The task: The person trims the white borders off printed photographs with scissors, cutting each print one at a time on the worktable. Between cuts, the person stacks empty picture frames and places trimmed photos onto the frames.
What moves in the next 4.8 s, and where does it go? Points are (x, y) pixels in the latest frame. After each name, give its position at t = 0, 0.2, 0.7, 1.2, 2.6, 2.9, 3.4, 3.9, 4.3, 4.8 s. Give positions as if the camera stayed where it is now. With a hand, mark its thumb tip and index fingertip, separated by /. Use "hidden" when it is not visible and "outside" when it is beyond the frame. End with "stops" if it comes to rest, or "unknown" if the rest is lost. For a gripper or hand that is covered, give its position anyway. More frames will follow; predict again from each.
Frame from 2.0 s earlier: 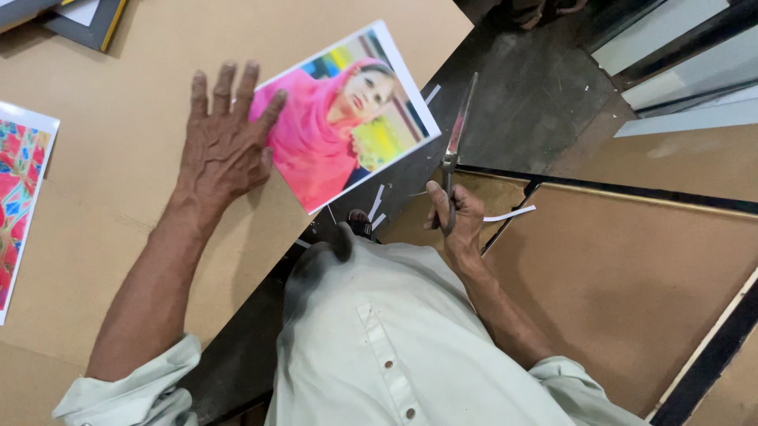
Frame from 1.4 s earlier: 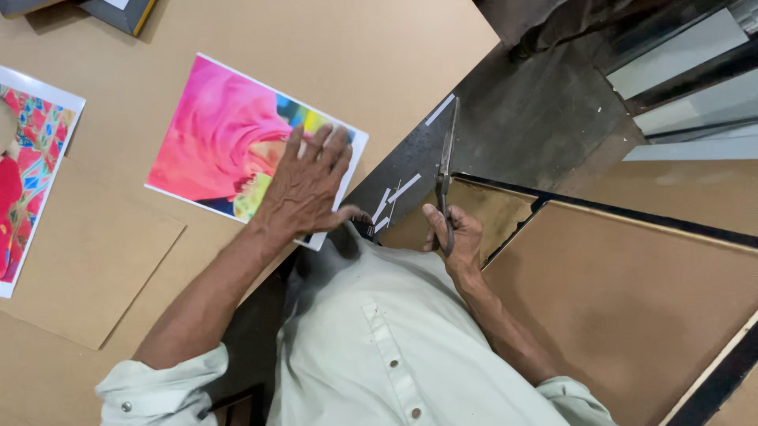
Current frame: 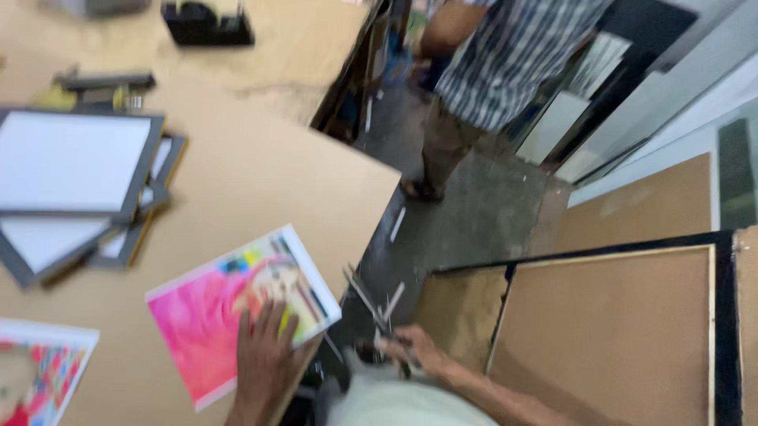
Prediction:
photo of woman in pink headscarf: (240, 314) (234, 299) (234, 295) (235, 296) (246, 304) (252, 311) (256, 318) (263, 326) (266, 329) (274, 334)
large metal scissors: (380, 322) (370, 332) (354, 329) (353, 330) (352, 327) (351, 322) (353, 319) (352, 312) (351, 310) (348, 301)
left hand: (315, 341)/(292, 319) (311, 318)/(287, 299) (312, 324)/(288, 302) (314, 324)/(288, 302) (323, 325)/(318, 312) (324, 336)/(323, 318) (330, 345)/(329, 326) (335, 353)/(336, 334) (339, 357)/(339, 337) (345, 373)/(344, 352)
right hand: (375, 344)/(383, 352) (379, 361)/(394, 374) (358, 357)/(368, 370) (356, 357)/(376, 372) (356, 359)/(378, 372) (354, 350)/(370, 366) (353, 348)/(372, 361) (356, 340)/(360, 352) (354, 338)/(361, 349) (347, 328)/(357, 336)

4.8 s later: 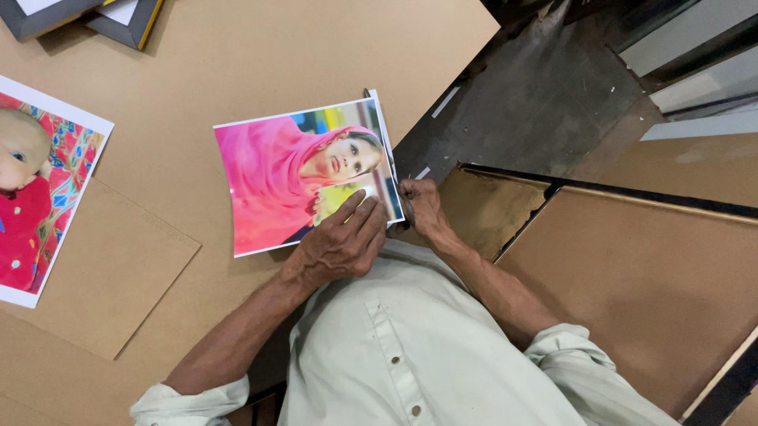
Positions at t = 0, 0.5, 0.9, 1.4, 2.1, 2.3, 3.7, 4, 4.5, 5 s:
photo of woman in pink headscarf: (307, 174) (286, 151) (279, 131) (271, 123) (269, 120) (275, 128) (306, 167) (306, 168) (323, 184) (315, 182)
large metal scissors: (390, 163) (425, 181) (413, 208) (385, 203) (384, 201) (382, 199) (386, 184) (385, 183) (389, 169) (396, 154)
left hand: (372, 235)/(376, 215) (336, 234)/(308, 187) (343, 199)/(326, 165) (341, 189)/(322, 156) (356, 183)/(346, 161) (351, 189)/(349, 173) (370, 235)/(376, 214) (374, 238)/(379, 219) (382, 258)/(387, 236) (390, 256)/(379, 236)
right hand: (381, 191)/(388, 202) (413, 211)/(419, 224) (417, 236)/(426, 251) (389, 232)/(402, 250) (387, 231)/(403, 249) (385, 230)/(400, 248) (383, 216)/(387, 228) (382, 209)/(384, 223) (377, 192)/(379, 203) (385, 177)/(397, 196)

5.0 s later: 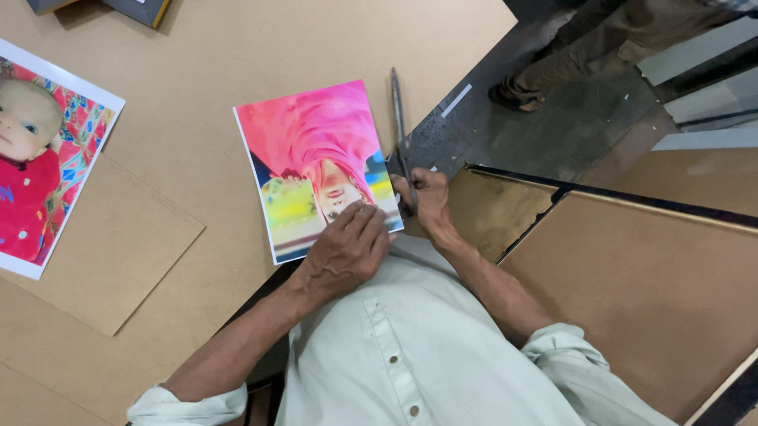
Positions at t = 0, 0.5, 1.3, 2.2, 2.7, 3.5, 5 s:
photo of woman in pink headscarf: (319, 169) (286, 131) (293, 125) (288, 108) (291, 114) (295, 122) (334, 170)
large metal scissors: (402, 147) (454, 140) (419, 201) (395, 199) (394, 196) (391, 196) (399, 162)
left hand: (390, 247)/(380, 227) (333, 121)/(283, 136) (355, 200)/(328, 141) (363, 178)/(328, 128) (358, 181)/(360, 166) (362, 196)/(365, 176) (385, 244)/(393, 224)
right hand: (389, 169)/(401, 189) (432, 174)/(437, 190) (416, 226)/(419, 243) (395, 225)/(407, 245) (394, 226)/(409, 244) (390, 225)/(405, 243) (394, 189)/(393, 201)

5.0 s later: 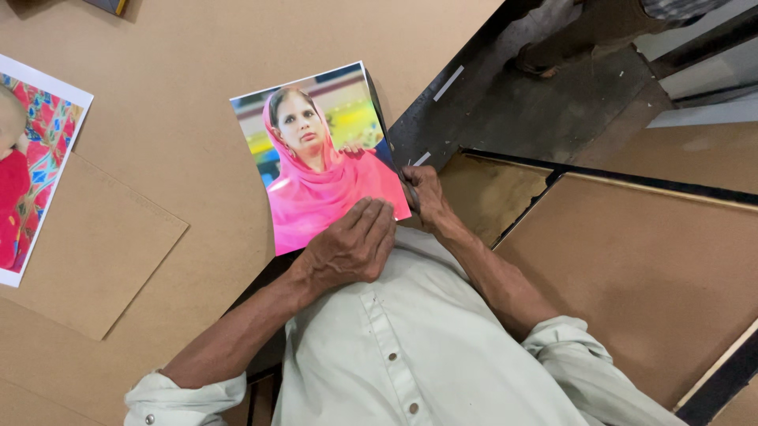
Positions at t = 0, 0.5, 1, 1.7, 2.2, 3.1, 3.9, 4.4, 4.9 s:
photo of woman in pink headscarf: (321, 160) (317, 169) (249, 155) (118, 219) outside outside (289, 49) (283, 51) (277, 53)
large metal scissors: (390, 148) (385, 137) (375, 22) outside (372, 44) outside stops
left hand: (378, 234)/(384, 213) (378, 246)/(382, 226) (319, 239)/(313, 218) (118, 269)/(77, 262) outside (62, 111)/(27, 97) outside outside outside
right hand: (386, 176)/(385, 189) (382, 159)/(393, 179) (384, 68)/(415, 71) (381, 41)/(393, 37) (370, 90)/(401, 100) (240, 73)/(235, 16) (335, 58)/(332, 37) unknown

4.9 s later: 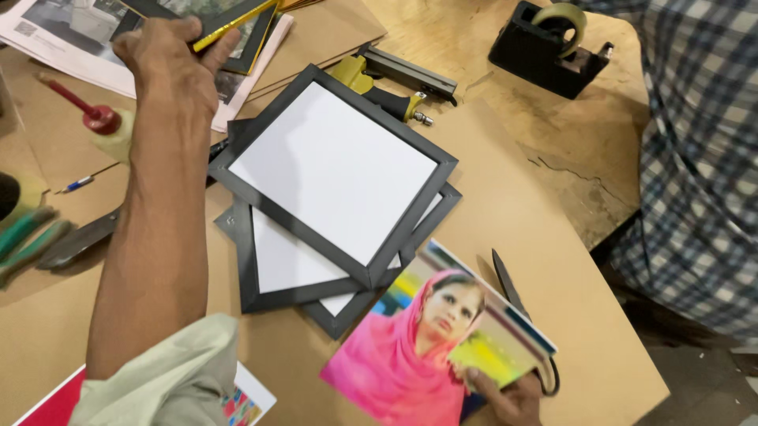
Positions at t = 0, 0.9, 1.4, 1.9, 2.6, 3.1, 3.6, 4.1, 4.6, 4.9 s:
photo of woman in pink headscarf: (432, 346) (344, 154) (339, 154) (342, 152) (336, 158) (328, 148) (313, 180) (332, 387) outside outside
large metal scissors: (516, 302) (516, 302) (516, 302) (516, 302) (516, 302) (516, 302) (516, 302) (527, 320) (537, 368) outside
dark gray picture frame with gold edge: (204, 12) (334, 164) (332, 167) (339, 167) (336, 170) (336, 159) (376, 195) hidden hidden hidden
left hand: (183, 28)/(145, 24) (286, 216)/(287, 217) (281, 230)/(270, 216) (334, 249)/(311, 208) (324, 243)/(276, 195) (322, 216)/(287, 181) (202, 243)/(202, 253) outside/(288, 422) outside/(320, 399) outside
right hand: (477, 366)/(477, 344) (309, 227)/(331, 171) (325, 226)/(336, 175) (346, 223)/(363, 176) (390, 223)/(428, 174) (383, 228)/(421, 169) (527, 359)/(555, 329) (519, 356)/(531, 344) (536, 404)/(553, 390) outside

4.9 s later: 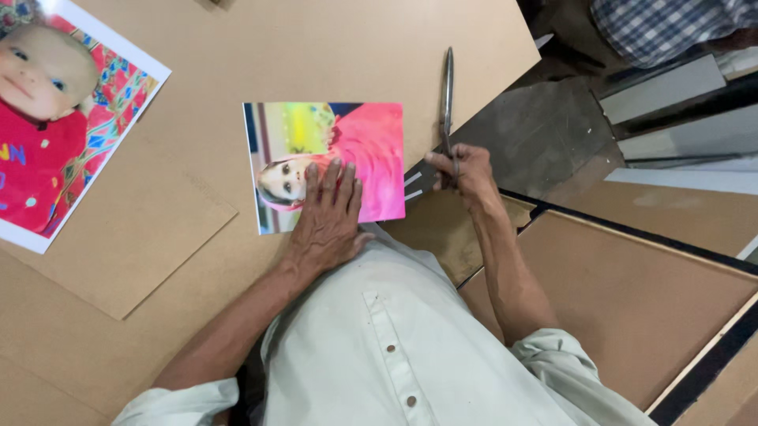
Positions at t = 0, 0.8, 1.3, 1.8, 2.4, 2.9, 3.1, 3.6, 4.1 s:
photo of woman in pink headscarf: (326, 166) (312, 106) (310, 107) (317, 107) (324, 120) (333, 135) (338, 147) (343, 156) (359, 165)
large metal scissors: (447, 124) (423, 205) (419, 202) (419, 202) (423, 202) (425, 201) (429, 197) (430, 191) (438, 188)
left hand: (370, 235)/(356, 179) (352, 186)/(345, 143) (353, 186)/(345, 143) (371, 180)/(378, 155) (376, 189)/(385, 172) (381, 202)/(391, 185) (383, 211)/(392, 193) (388, 223)/(398, 205) (402, 234)/(410, 217)
right hand: (428, 157)/(439, 162) (398, 236)/(398, 255) (390, 232)/(395, 250) (391, 230)/(400, 252) (389, 232)/(398, 253) (388, 227)/(396, 249) (389, 223)/(395, 242) (395, 219)/(392, 232) (401, 208)/(396, 219)

